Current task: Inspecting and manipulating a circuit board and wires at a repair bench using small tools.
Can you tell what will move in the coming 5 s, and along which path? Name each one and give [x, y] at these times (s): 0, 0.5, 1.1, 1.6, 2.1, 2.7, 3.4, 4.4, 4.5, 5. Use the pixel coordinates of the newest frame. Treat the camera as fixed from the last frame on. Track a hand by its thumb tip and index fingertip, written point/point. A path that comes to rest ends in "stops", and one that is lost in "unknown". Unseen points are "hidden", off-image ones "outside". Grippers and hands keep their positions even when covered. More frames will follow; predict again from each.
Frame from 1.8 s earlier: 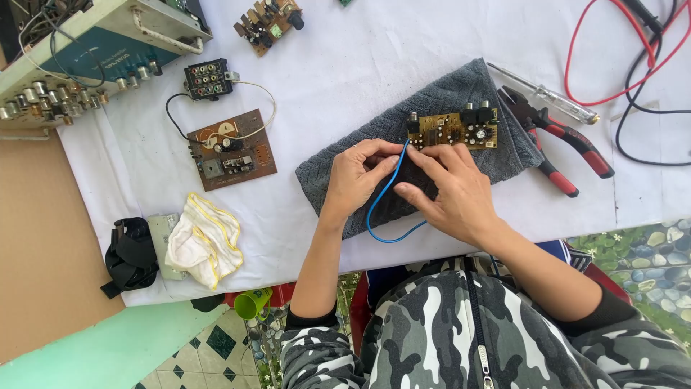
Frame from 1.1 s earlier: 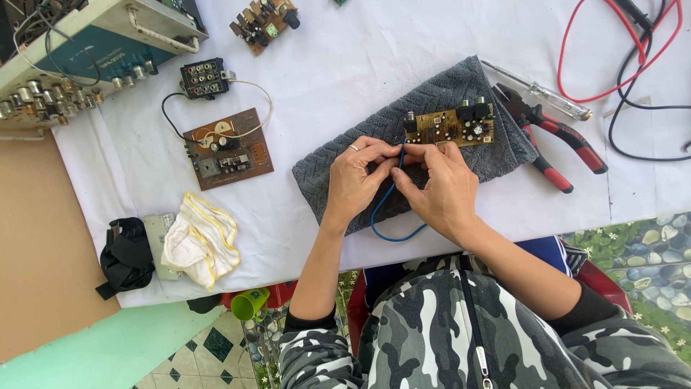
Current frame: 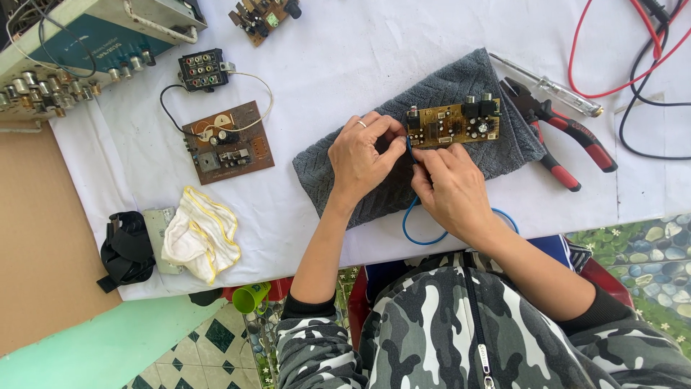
yellow circuit board with black RCA jacks: [455, 122] [452, 126] [455, 123] [450, 127] [449, 131] [436, 122] stops
blue wire with stripped copper tip: [409, 236] [421, 242] [423, 238] [426, 238] [434, 258] [453, 263] [503, 273] [460, 230] [461, 232] [459, 224]
left hand: [406, 138]/[403, 138] [400, 126]/[398, 126] [405, 144]/[402, 140] [403, 147]/[405, 146] [408, 165]/[411, 163] [404, 211]/[410, 212] [425, 230]/[421, 223] [432, 233]/[418, 225] [435, 232]/[413, 221] [433, 228]/[428, 209]
right hand: [418, 165]/[414, 155] [418, 171]/[409, 153] [421, 171]/[419, 155] [426, 179]/[422, 174] [425, 187]/[428, 200] [424, 224]/[429, 235] [466, 235]/[474, 250] [478, 236]/[480, 251] [479, 239]/[484, 255] [477, 229]/[474, 242]

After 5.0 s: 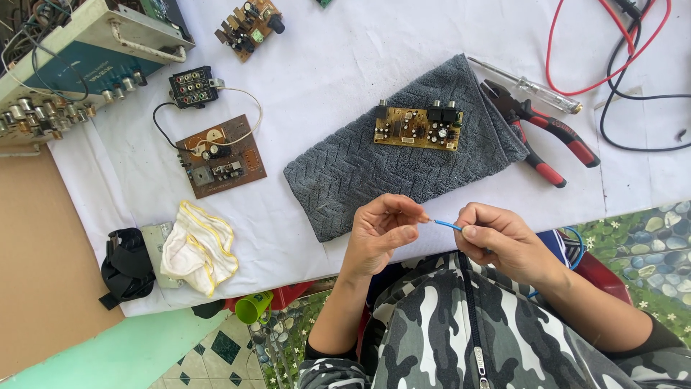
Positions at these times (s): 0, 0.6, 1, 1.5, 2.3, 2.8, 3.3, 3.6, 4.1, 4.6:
yellow circuit board with black RCA jacks: [418, 126] [418, 126] [418, 126] [419, 123] [404, 147] [403, 149] [400, 152] [376, 152] [361, 154] [366, 167]
blue wire with stripped copper tip: [447, 225] [437, 222] [432, 221] [482, 175] [474, 182] [468, 181] [467, 185] [463, 195] [437, 211] [420, 208]
left hand: [422, 230]/[416, 211] [414, 205]/[416, 203] [409, 201]/[414, 201] [406, 126]/[376, 99] [406, 143]/[396, 101] [418, 153]/[398, 104] [417, 175]/[391, 123] [364, 160]/[352, 106] [344, 142]/[359, 102] [351, 161]/[371, 112]
right hand: [466, 229]/[464, 242] [452, 234]/[448, 245] [447, 232]/[442, 236] [497, 187]/[486, 185] [489, 194]/[478, 183] [481, 193]/[474, 184] [483, 196]/[473, 187] [477, 204]/[468, 198] [452, 222]/[446, 214] [435, 217]/[428, 206]

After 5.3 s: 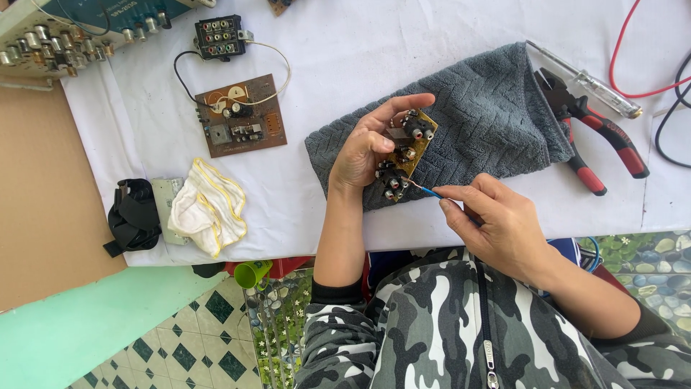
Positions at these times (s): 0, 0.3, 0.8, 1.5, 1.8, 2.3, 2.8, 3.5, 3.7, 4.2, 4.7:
yellow circuit board with black RCA jacks: [405, 153] [406, 151] [408, 134] stops
blue wire with stripped copper tip: [431, 192] [434, 189] [461, 176] [482, 191] [466, 177] [515, 252] [520, 256] [534, 264] [536, 262] [572, 300] [529, 260]
left hand: [389, 156]/[425, 101] [392, 155]/[421, 98] [435, 171]/[430, 157] [453, 166]/[452, 164] [460, 174]/[462, 168] [461, 186]/[467, 179] [463, 190]/[467, 188] [452, 225]/[464, 222] [450, 219]/[458, 219] [446, 205]/[452, 202] [446, 196]/[456, 194]
right hand: [447, 199]/[439, 192] [449, 198]/[443, 190] [474, 184]/[468, 173] [465, 180]/[462, 167] [476, 173]/[468, 179] [475, 187]/[469, 196] [474, 199]/[468, 206] [477, 229]/[477, 235] [472, 229]/[473, 234] [467, 209]/[474, 205] [473, 201]/[467, 211]

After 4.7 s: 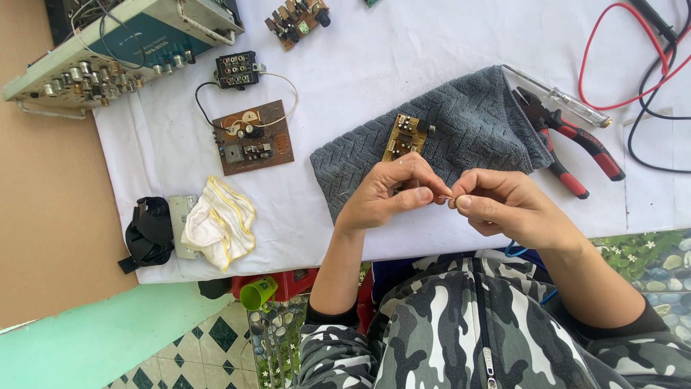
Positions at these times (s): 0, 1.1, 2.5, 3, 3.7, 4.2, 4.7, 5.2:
blue wire with stripped copper tip: [514, 251] [449, 204] [506, 264] [499, 272] [507, 267] [508, 282] [493, 293] [447, 187]
left hand: [435, 194]/[444, 193] [440, 207]/[440, 200] [439, 209]/[439, 200] [437, 216]/[438, 210] [440, 216]/[443, 210] [439, 230]/[443, 231] [407, 233]/[411, 230] [419, 183]/[394, 159]
right hand: [462, 202]/[457, 212] [463, 206]/[458, 217] [452, 214]/[445, 222] [444, 224]/[444, 235] [453, 220]/[450, 228] [448, 239]/[449, 249] [416, 243]/[414, 255] [458, 193]/[455, 191]

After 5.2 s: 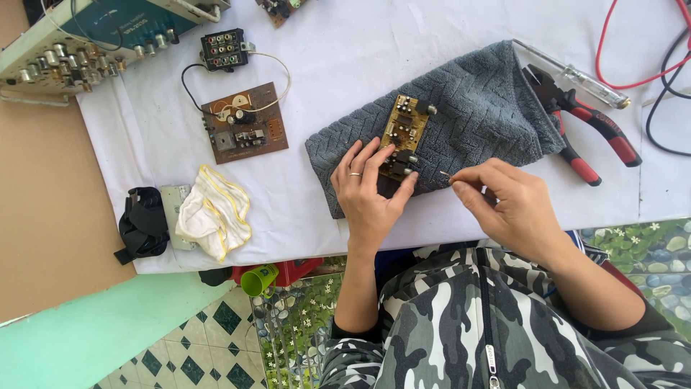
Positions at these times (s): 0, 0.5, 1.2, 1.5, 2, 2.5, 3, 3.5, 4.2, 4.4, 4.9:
yellow circuit board with black RCA jacks: [403, 137] [411, 158] [428, 155] [429, 154] [425, 146] [429, 148] [424, 148] [408, 143] [403, 134] stops
blue wire with stripped copper tip: [447, 176] [467, 180] [436, 171] [434, 170] [437, 167] [434, 169] [432, 177] [429, 174] [432, 188] [430, 189] [432, 196]
left hand: [417, 172]/[391, 148] [384, 169]/[389, 147] [410, 178]/[402, 150] [415, 181]/[406, 150] [429, 182]/[413, 153] [426, 186]/[412, 158] [420, 185]/[409, 162] [405, 179]/[398, 165] [434, 190]/[426, 185] [426, 188]/[424, 189] [433, 199]/[428, 191]
right hand: [458, 183]/[455, 181] [471, 187]/[471, 177] [449, 179]/[441, 172] [448, 178]/[439, 172] [446, 176]/[442, 172] [443, 170]/[439, 167] [440, 179]/[437, 174] [437, 179]/[435, 175] [436, 190]/[435, 183] [434, 191]/[432, 185] [440, 202]/[435, 195]

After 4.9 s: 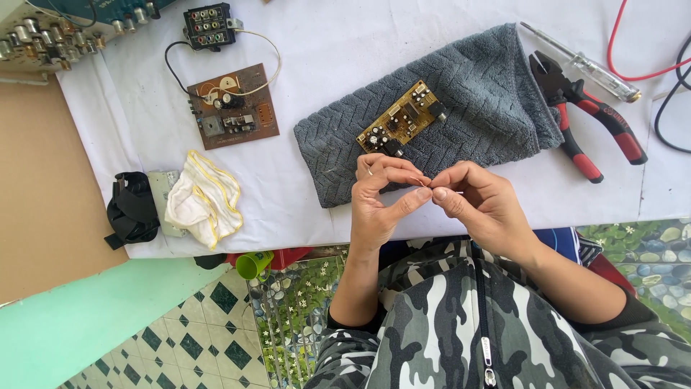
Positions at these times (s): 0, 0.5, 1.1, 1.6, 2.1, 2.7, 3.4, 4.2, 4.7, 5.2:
yellow circuit board with black RCA jacks: [402, 122] [402, 122] [402, 122] [402, 122] [402, 122] [402, 122] [399, 122] [385, 112] [387, 115] [393, 119]
blue wire with stripped copper tip: [429, 188] [431, 196] [431, 197] [426, 195] [425, 198] [419, 209] [448, 156] [448, 218] stops
left hand: [430, 193]/[424, 184] [429, 191]/[419, 183] [425, 189]/[421, 186] [416, 190]/[412, 178] [404, 192]/[406, 189] [398, 202]/[404, 202] [404, 151]/[380, 114] [372, 124]/[371, 112] [375, 131]/[372, 118] [382, 140]/[385, 119]
right hand: [437, 193]/[432, 186] [441, 197]/[434, 194] [436, 196]/[425, 185] [433, 199]/[428, 192] [435, 202]/[429, 195] [430, 211]/[420, 207] [454, 165]/[453, 156] [418, 141]/[412, 134] [415, 142]/[411, 135] [412, 140]/[408, 134]

